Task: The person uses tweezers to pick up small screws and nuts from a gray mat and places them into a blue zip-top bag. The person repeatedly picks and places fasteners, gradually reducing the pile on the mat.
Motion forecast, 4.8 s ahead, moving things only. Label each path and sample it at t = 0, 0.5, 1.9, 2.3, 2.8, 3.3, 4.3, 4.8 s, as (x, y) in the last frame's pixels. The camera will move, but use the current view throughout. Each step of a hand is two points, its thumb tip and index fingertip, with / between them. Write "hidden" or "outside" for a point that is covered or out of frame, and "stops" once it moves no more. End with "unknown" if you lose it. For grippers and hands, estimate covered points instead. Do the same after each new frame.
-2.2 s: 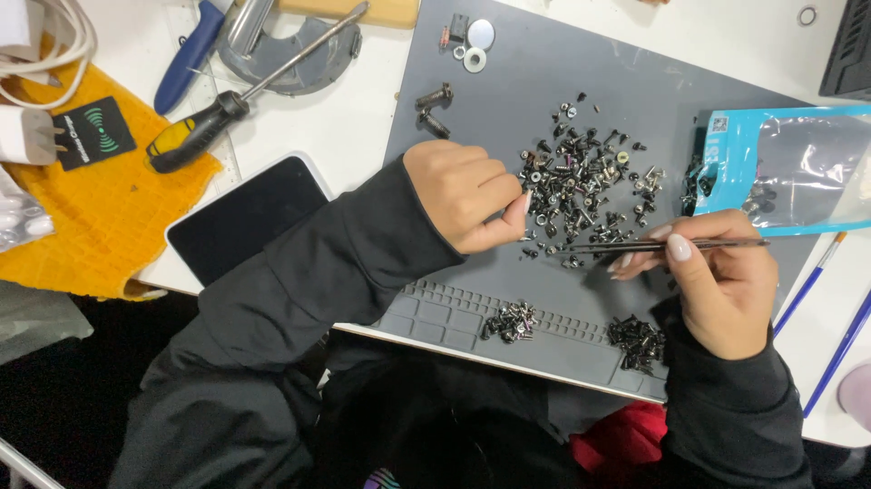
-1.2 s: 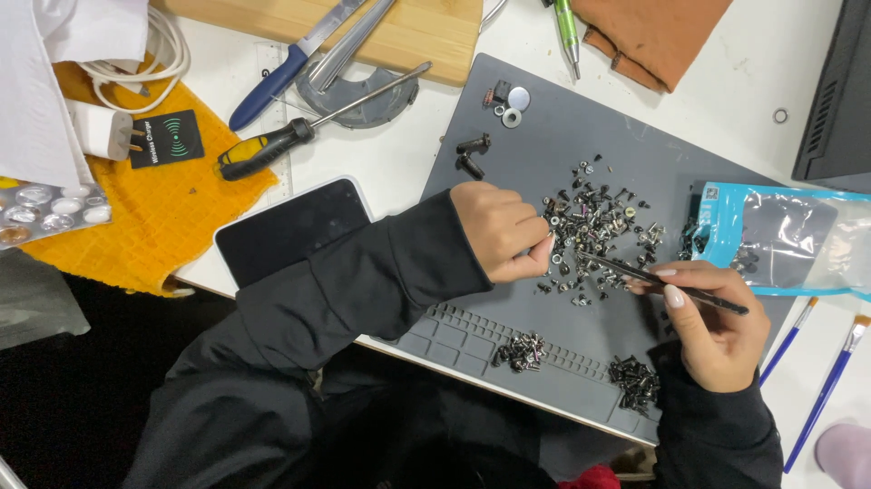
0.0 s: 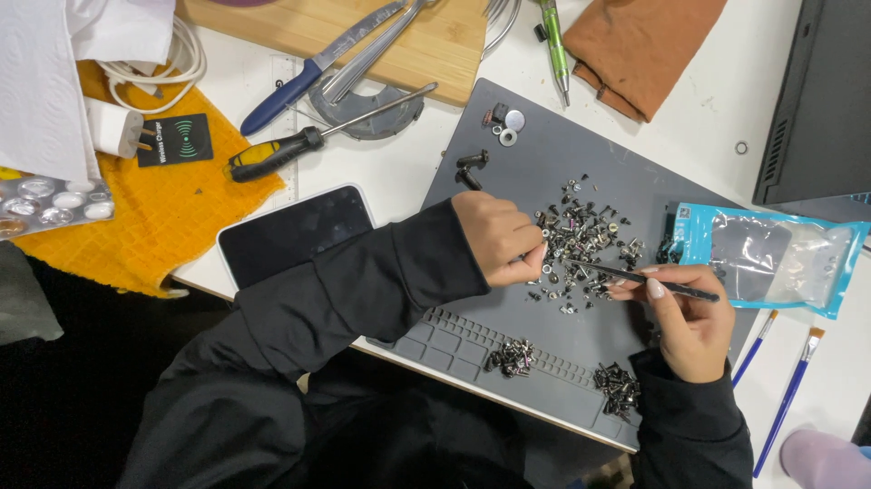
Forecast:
dark metal tweezers: (642, 278) (742, 310) (665, 314) (632, 308) (631, 301) (753, 322) (794, 360) (732, 304)
left hand: (532, 234)/(504, 254) (536, 238)/(507, 251) (545, 240)/(513, 252) (545, 240)/(512, 251) (547, 241)/(529, 251) (549, 243)/(532, 250) (546, 235)/(521, 248) (546, 235)/(521, 248)
right hand: (653, 282)/(654, 280) (760, 311)/(750, 309) (685, 319)/(672, 315) (648, 315)/(638, 304) (645, 305)/(635, 291) (777, 326)/(757, 313) (817, 360)/(795, 363) (747, 304)/(733, 302)

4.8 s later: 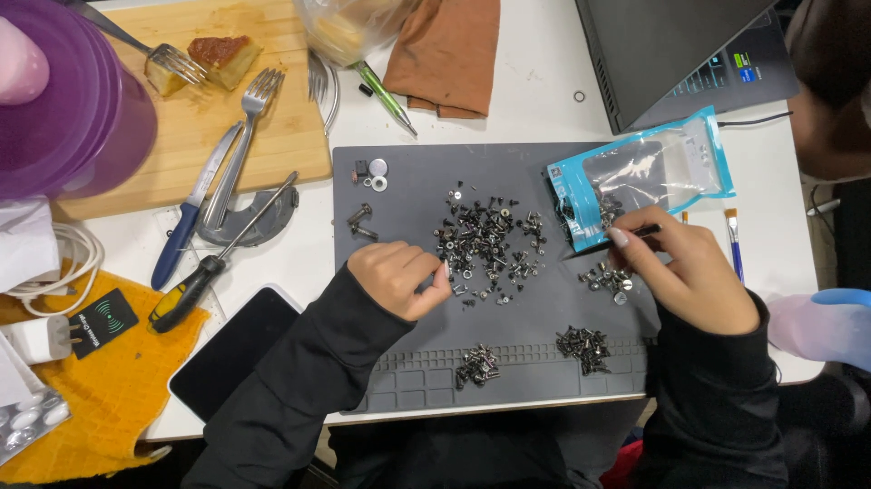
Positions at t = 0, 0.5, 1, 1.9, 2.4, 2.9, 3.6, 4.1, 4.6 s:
dark metal tweezers: (612, 243) (599, 236) (623, 216) (565, 220) (577, 215) (584, 210) (668, 238) (630, 253) (645, 241)
small yellowish washer: (505, 212) (505, 212) (505, 212) (505, 212) (507, 213) (515, 215) (612, 269) hidden hidden
left hand: (435, 260)/(421, 281) (443, 260)/(431, 279) (441, 260)/(431, 278) (444, 261)/(435, 271) (442, 263)/(434, 272) (447, 266)/(439, 274) (445, 260)/(430, 281) stops
right hand: (621, 239)/(615, 240) (589, 241)/(582, 239) (613, 212)/(605, 212) (556, 221)/(545, 213) (569, 216)/(559, 210) (578, 209)/(568, 207) (658, 237)/(645, 251) (624, 258)/(612, 262) (638, 241)/(626, 254)

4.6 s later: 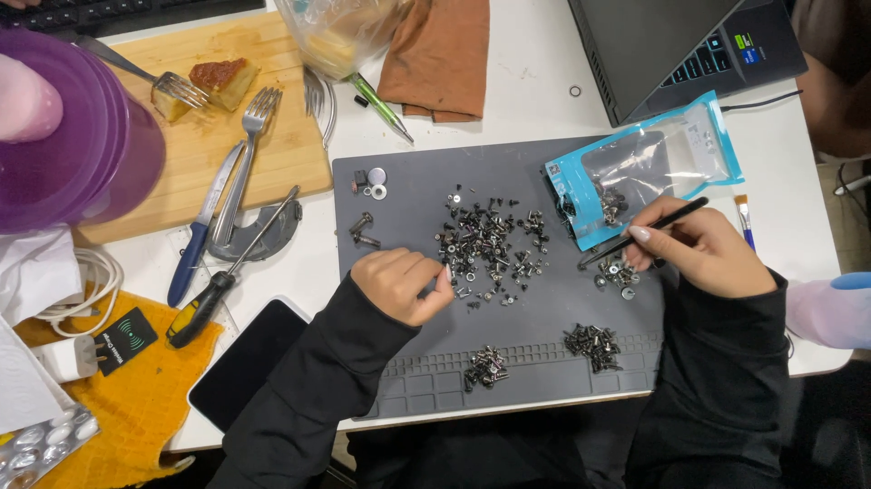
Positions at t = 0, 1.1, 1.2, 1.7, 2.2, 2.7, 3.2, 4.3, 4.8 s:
dark metal tweezers: (644, 232) (660, 221) (667, 219) (666, 215) (652, 218) (595, 233) (578, 243) (529, 233) (510, 228)
left hand: (438, 265)/(426, 284) (439, 266)/(429, 284) (441, 266)/(429, 284) (440, 266)/(430, 284) (439, 266)/(427, 285) (433, 271)/(418, 292) (437, 267)/(414, 291) (443, 279)/(420, 323) (425, 292)/(427, 325)
right hand: (636, 232)/(626, 247) (649, 218)/(646, 234) (655, 215)/(651, 229) (655, 210)/(651, 228) (646, 208)/(642, 226) (592, 237)/(581, 235) (569, 249)/(563, 244) (517, 230)/(514, 231) (492, 222)/(495, 224)

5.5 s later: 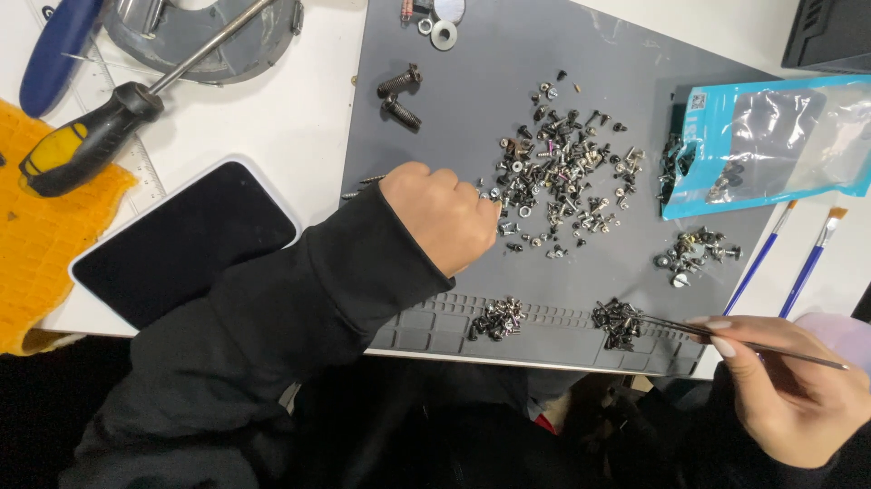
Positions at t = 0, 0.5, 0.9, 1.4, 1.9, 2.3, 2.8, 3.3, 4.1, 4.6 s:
dark metal tweezers: (738, 341) (765, 328) (732, 197) (623, 130) (735, 168) (786, 359) (722, 371) (821, 351) (772, 176) (754, 136)
small black screw: hidden hidden hidden hidden (610, 162) (664, 300) (628, 325) hidden hidden hidden
left hand: (433, 214)/(450, 241) (446, 209)/(450, 233) (439, 214)/(459, 234) (453, 224)/(472, 242) (445, 217)/(461, 235) (449, 199)/(449, 227) (483, 183)/(447, 217) (487, 186)/(451, 213) (498, 185)/(454, 216) (504, 186)/(460, 220)
right hand: (723, 336)/(723, 331) (760, 332)/(758, 315) (703, 193)/(714, 185) (596, 119)/(599, 122) (745, 155)/(747, 159) (787, 354)/(792, 349) (714, 360)/(718, 358) (868, 370)/(837, 347) (762, 187)/(763, 164) (743, 142)/(742, 132)

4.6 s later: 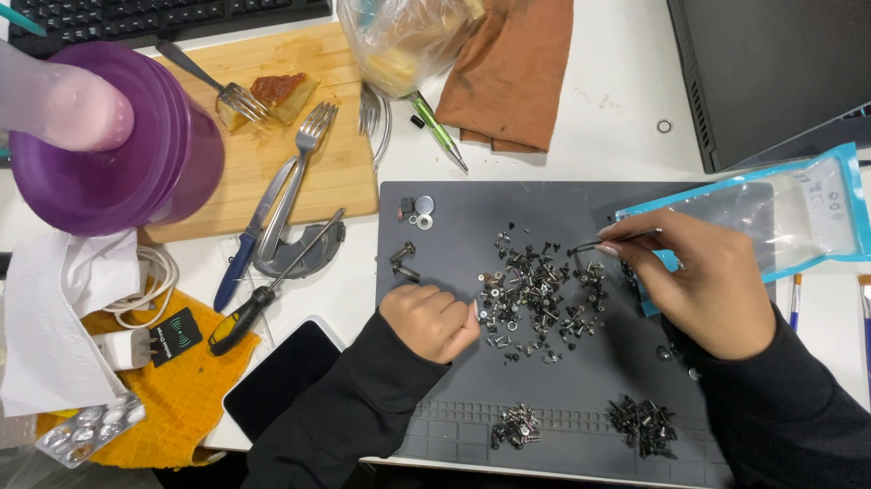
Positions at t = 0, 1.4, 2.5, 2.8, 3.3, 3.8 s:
dark metal tweezers: (619, 240) (642, 286) (648, 384) (627, 390) (676, 306) (597, 296)
right hand: (614, 245)/(609, 239) (619, 293)/(625, 280) (648, 398)/(660, 412) (636, 411)/(648, 414) (656, 323)/(652, 305) (582, 306)/(587, 302)

